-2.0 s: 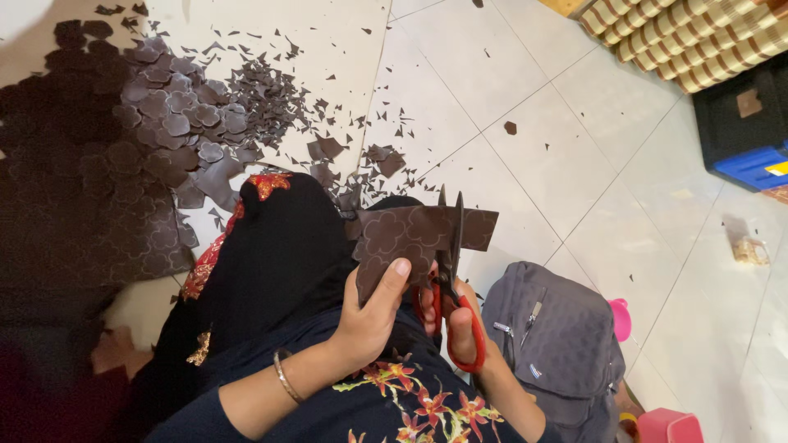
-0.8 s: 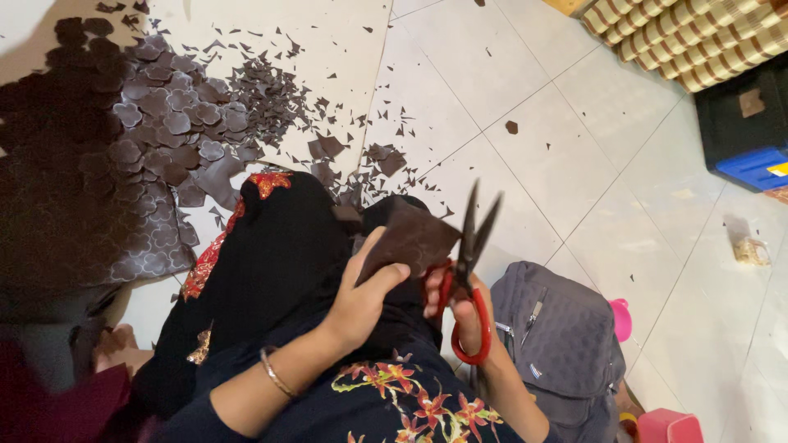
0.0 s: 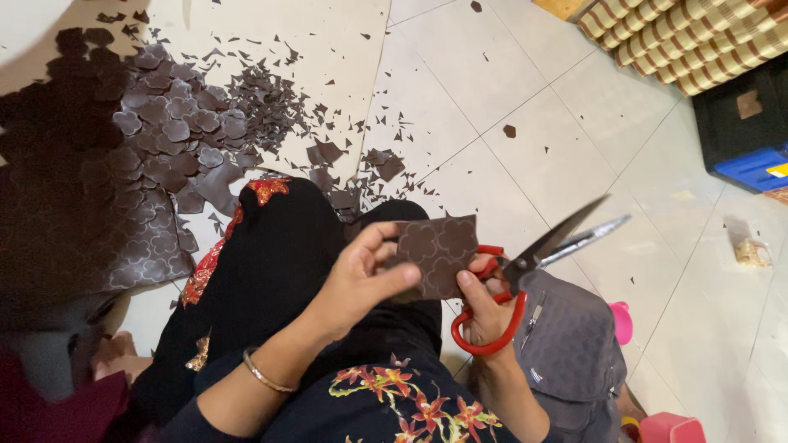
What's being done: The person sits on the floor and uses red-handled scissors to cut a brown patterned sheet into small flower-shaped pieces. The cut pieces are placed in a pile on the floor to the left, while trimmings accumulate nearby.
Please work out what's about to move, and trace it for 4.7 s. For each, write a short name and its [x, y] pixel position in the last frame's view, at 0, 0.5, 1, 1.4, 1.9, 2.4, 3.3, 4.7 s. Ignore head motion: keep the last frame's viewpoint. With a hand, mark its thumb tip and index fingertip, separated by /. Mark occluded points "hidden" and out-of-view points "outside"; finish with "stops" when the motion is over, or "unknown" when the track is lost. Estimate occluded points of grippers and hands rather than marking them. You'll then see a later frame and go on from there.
red-handled scissors: [516, 269] [518, 268] [502, 265] [457, 292] [482, 258] [504, 247] [441, 268] [445, 260]
brown patterned sheet piece: [437, 256] [445, 249] [432, 224] [411, 214] [439, 237] [437, 247] [402, 211] [421, 220]
left hand: [409, 270]/[412, 233] [407, 258]/[405, 230] [415, 253]/[424, 226] [405, 245]/[400, 207] [434, 258]/[398, 210] [433, 261]/[435, 250] [407, 228]/[407, 220] [431, 235]/[429, 231]
right hand: [464, 276]/[474, 267] [466, 278]/[477, 266] [472, 280]/[470, 262] [448, 305]/[441, 301] [450, 268]/[456, 261] [471, 256]/[477, 247] [432, 282]/[435, 275] [443, 272]/[441, 274]

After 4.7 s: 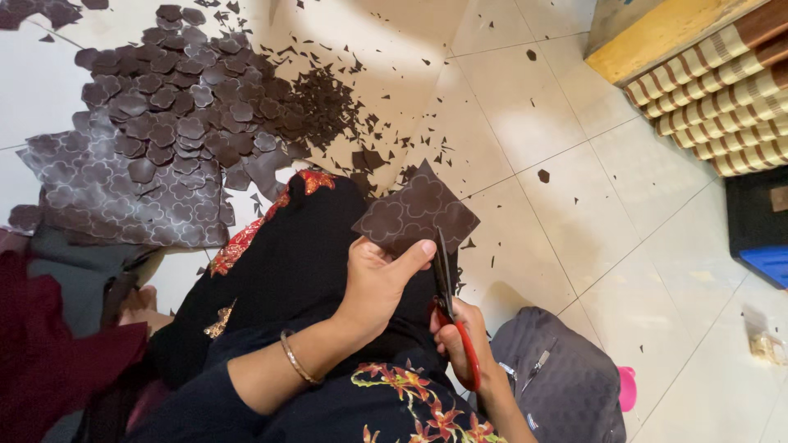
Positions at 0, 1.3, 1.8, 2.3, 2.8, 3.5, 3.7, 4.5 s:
red-handled scissors: [448, 305] [451, 302] [452, 302] [452, 302] [457, 309] [462, 312] [463, 312] [456, 315]
brown patterned sheet piece: [416, 217] [421, 217] [427, 225] [429, 225] [431, 226] [435, 229] [439, 229] [442, 234]
left hand: [429, 246]/[428, 238] [432, 246]/[435, 244] [436, 254]/[439, 256] [438, 253]/[439, 253] [434, 256]/[434, 253] [432, 261]/[436, 250] [429, 263]/[436, 249] [434, 259]/[438, 248]
right hand: [441, 324]/[439, 329] [461, 332]/[442, 324] [462, 332]/[439, 318] [463, 335]/[443, 329] [476, 339]/[450, 327] [481, 342]/[462, 336] [481, 340]/[464, 340] [474, 352]/[454, 345]

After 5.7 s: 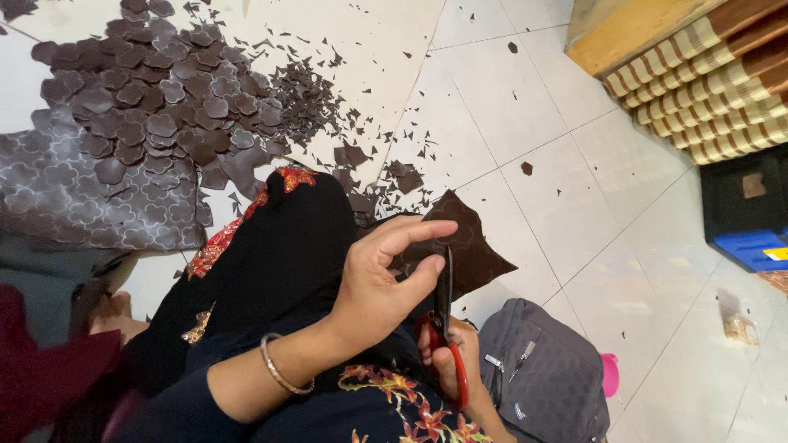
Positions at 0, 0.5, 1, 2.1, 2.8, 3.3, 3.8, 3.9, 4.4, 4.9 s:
red-handled scissors: [441, 326] [435, 335] [436, 333] [466, 335] [465, 324] [457, 322] [453, 319] stops
brown patterned sheet piece: [453, 249] [446, 245] [451, 246] [426, 228] [437, 256] [439, 263] [438, 260] stops
left hand: [436, 261]/[447, 228] [442, 267]/[452, 234] [436, 258]/[445, 223] [414, 246]/[431, 209] [432, 277]/[451, 200] [434, 283]/[447, 180] [434, 277]/[437, 167] stops
right hand: [445, 354]/[428, 350] [441, 362]/[422, 370] [451, 366]/[416, 363] [480, 369]/[446, 357] [492, 363]/[457, 357] [491, 363]/[439, 353] [494, 356]/[443, 360] [495, 353]/[444, 362] [491, 352]/[445, 360] [483, 345]/[445, 350]

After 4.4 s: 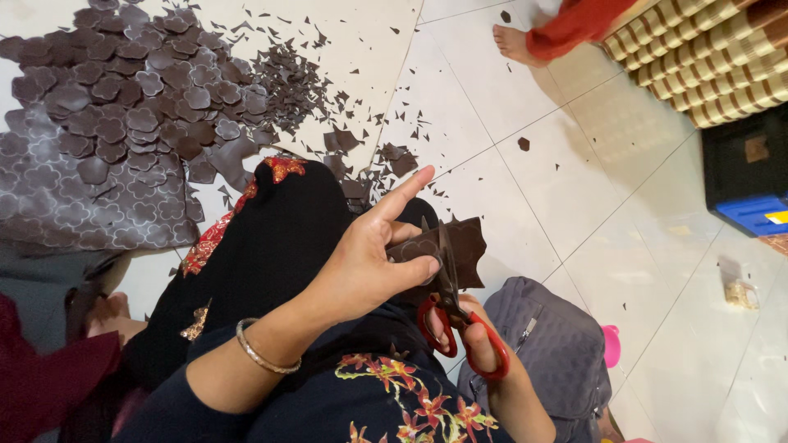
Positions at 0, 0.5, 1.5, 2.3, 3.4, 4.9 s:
left hand: [432, 268]/[428, 169] [434, 268]/[430, 169] [431, 264]/[446, 177] [442, 254]/[433, 190] [429, 258]/[436, 189] [439, 259]/[428, 183]
right hand: [486, 334]/[447, 341] [479, 328]/[446, 332] [481, 327]/[449, 329] [459, 334]/[427, 322] [482, 340]/[461, 336] [455, 340]/[426, 333]

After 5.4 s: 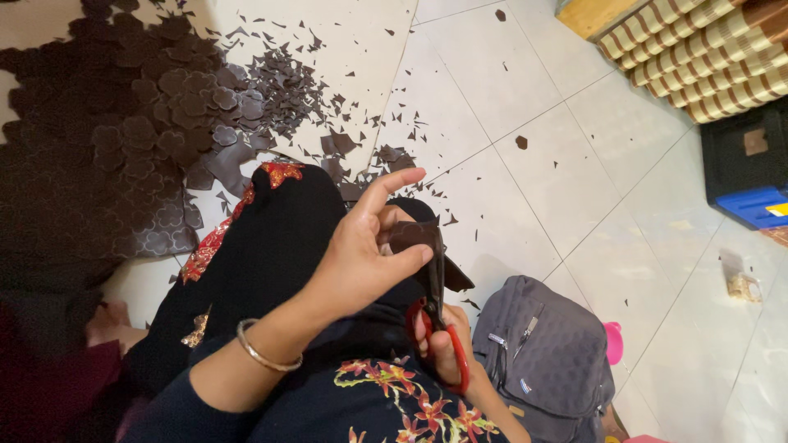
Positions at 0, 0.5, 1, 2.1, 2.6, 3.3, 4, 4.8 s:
red-handled scissors: [435, 308] [436, 308] [439, 309] [442, 300] [448, 290] [448, 287] [450, 288] [453, 293]
brown patterned sheet piece: [416, 237] [427, 248] [428, 248] [423, 246] [430, 248] stops
left hand: [426, 252]/[418, 177] [438, 263]/[426, 194] [440, 262]/[427, 202] [433, 262]/[439, 248] [438, 259]/[433, 234] [443, 259]/[436, 234] [443, 261]/[438, 234] [438, 266]/[429, 234]
right hand: [446, 340]/[425, 338] [447, 341]/[421, 333] [455, 339]/[423, 338] [449, 334]/[417, 303] [459, 331]/[420, 297] [462, 328]/[418, 300] [468, 329]/[416, 301] [480, 331]/[438, 326]

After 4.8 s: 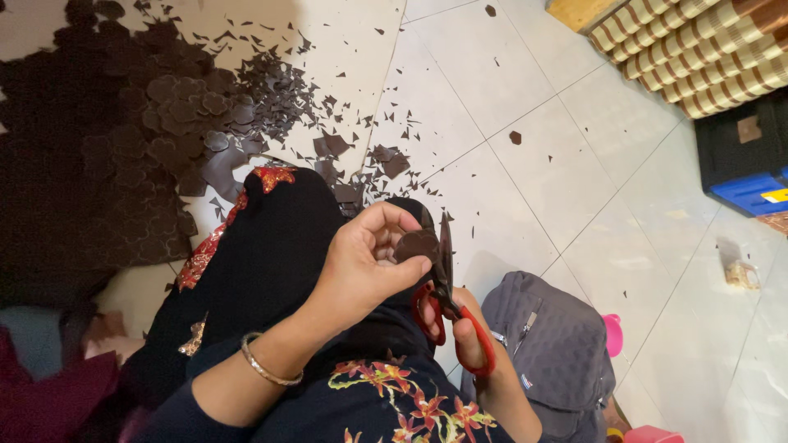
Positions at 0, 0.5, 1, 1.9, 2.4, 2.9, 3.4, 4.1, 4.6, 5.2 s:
red-handled scissors: [443, 290] [439, 288] [442, 276] [443, 283] [445, 286] [438, 285] [425, 291] [412, 300] [411, 299] [419, 300]
brown patterned sheet piece: [417, 246] [420, 239] [407, 233] [421, 245] [421, 245] [416, 243] [394, 244] [352, 210] stops
left hand: [426, 263]/[415, 231] [426, 257]/[417, 229] [409, 245]/[417, 229] [418, 259]/[421, 239] [418, 256]/[420, 237] [414, 255]/[418, 235] [395, 250]/[397, 238] [336, 198]/[351, 197] [353, 210]/[355, 201] [362, 203]/[357, 197]
right hand: [471, 327]/[431, 325] [462, 320]/[429, 322] [442, 298]/[420, 284] [466, 321]/[430, 311] [473, 326]/[422, 312] [456, 321]/[419, 306] [422, 310]/[415, 299] [397, 317]/[422, 301] [396, 315]/[422, 298] [406, 315]/[426, 301]

